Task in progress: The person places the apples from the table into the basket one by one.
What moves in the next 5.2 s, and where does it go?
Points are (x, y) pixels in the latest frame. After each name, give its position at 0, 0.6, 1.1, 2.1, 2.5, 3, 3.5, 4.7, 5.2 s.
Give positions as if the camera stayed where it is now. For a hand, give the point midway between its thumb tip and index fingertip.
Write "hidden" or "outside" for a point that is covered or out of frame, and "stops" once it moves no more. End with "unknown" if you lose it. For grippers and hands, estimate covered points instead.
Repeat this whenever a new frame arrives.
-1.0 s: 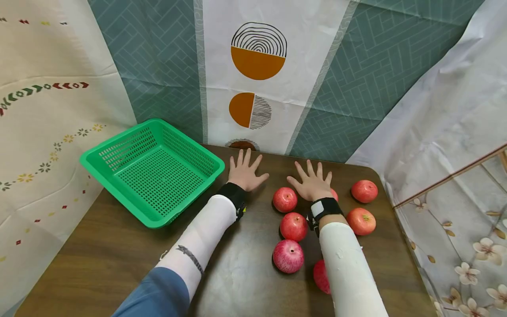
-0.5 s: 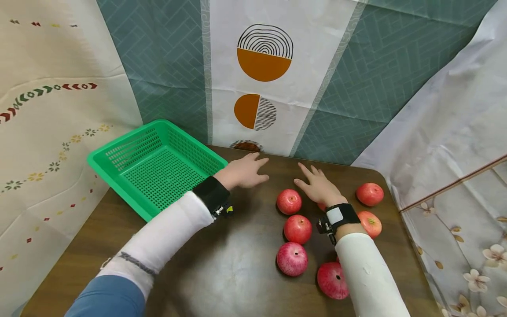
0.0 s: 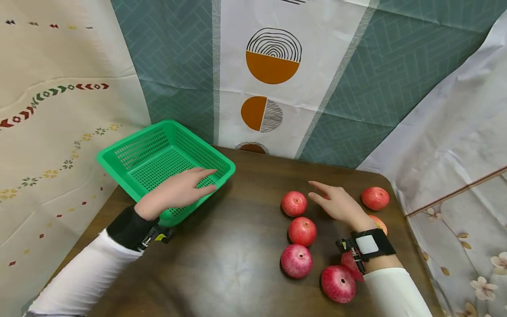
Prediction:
green plastic basket: (167, 173) (167, 173) (170, 170) (196, 178) (199, 180) (202, 180) (211, 180) (217, 182) (217, 182)
left hand: (213, 179) (193, 207) (200, 205) (236, 194) (170, 154) (150, 160) (157, 161) (163, 163) (164, 163)
right hand: (306, 188) (288, 201) (278, 203) (243, 204) (244, 203) (253, 197) (280, 190) (347, 274) (336, 276)

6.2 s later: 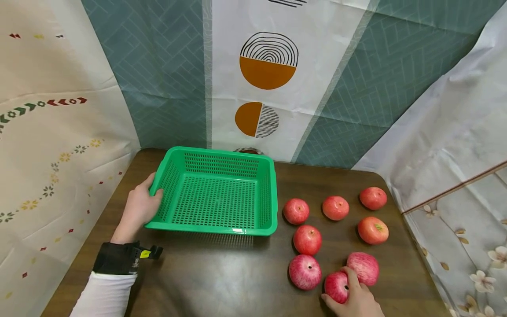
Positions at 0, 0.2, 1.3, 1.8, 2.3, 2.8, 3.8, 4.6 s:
dark pink-red apple: (338, 287) (339, 286) (298, 198) (258, 178) (253, 179) (251, 180) (248, 185) (247, 186)
right hand: (330, 282) (331, 281) (291, 199) (252, 179) (246, 182) (244, 183) (241, 189) (241, 189)

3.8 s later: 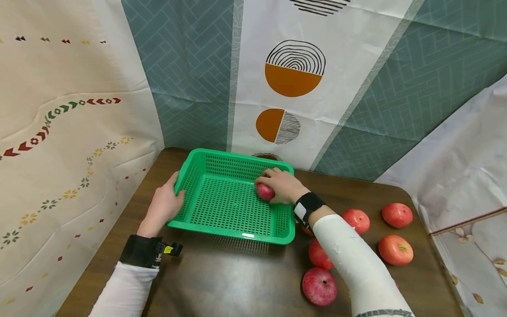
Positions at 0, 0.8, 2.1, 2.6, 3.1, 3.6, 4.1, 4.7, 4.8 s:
right hand: (258, 193) (258, 194) (254, 189) (259, 179) (291, 186) (332, 212) (353, 229) (377, 251) (381, 257)

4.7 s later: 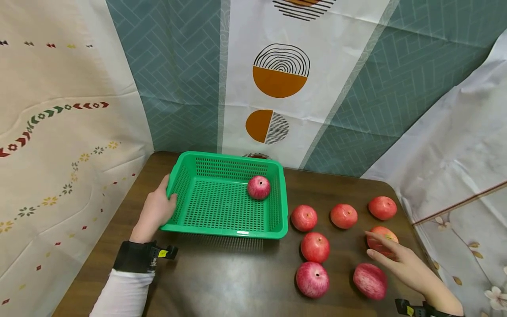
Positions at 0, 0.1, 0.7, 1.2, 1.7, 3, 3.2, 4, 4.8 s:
streaked pink-red apple: (370, 281) (370, 281) (370, 281) (370, 281) (373, 275) (373, 268) (372, 266) (370, 254) (351, 227)
right hand: (364, 242) (368, 247) (372, 264) (366, 273) (365, 278) (365, 272) (364, 269) (359, 253) (329, 228)

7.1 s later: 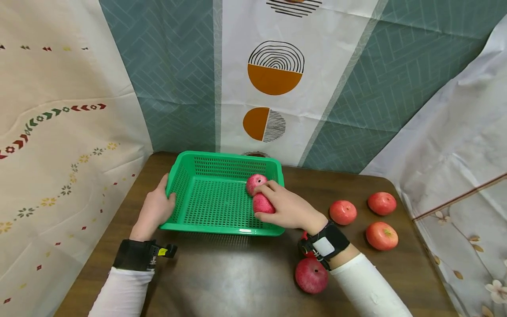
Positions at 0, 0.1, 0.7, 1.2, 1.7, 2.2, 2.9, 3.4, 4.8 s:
streaked pink-red apple: (265, 205) (262, 205) (257, 209) (255, 213) (255, 215) (254, 215) (254, 215) (253, 215) (260, 218)
right hand: (252, 206) (250, 207) (247, 216) (245, 219) (244, 220) (244, 220) (243, 219) (242, 219) (239, 212)

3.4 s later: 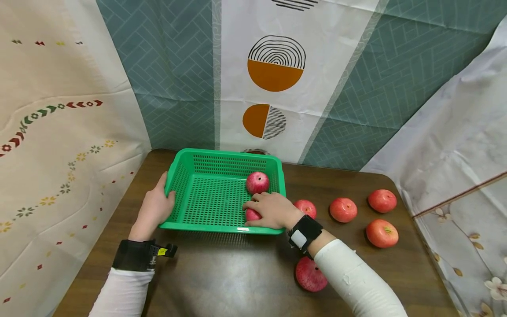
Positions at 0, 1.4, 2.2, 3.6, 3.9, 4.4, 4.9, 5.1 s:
right hand: (242, 217) (239, 210) (278, 203) (372, 229) stops

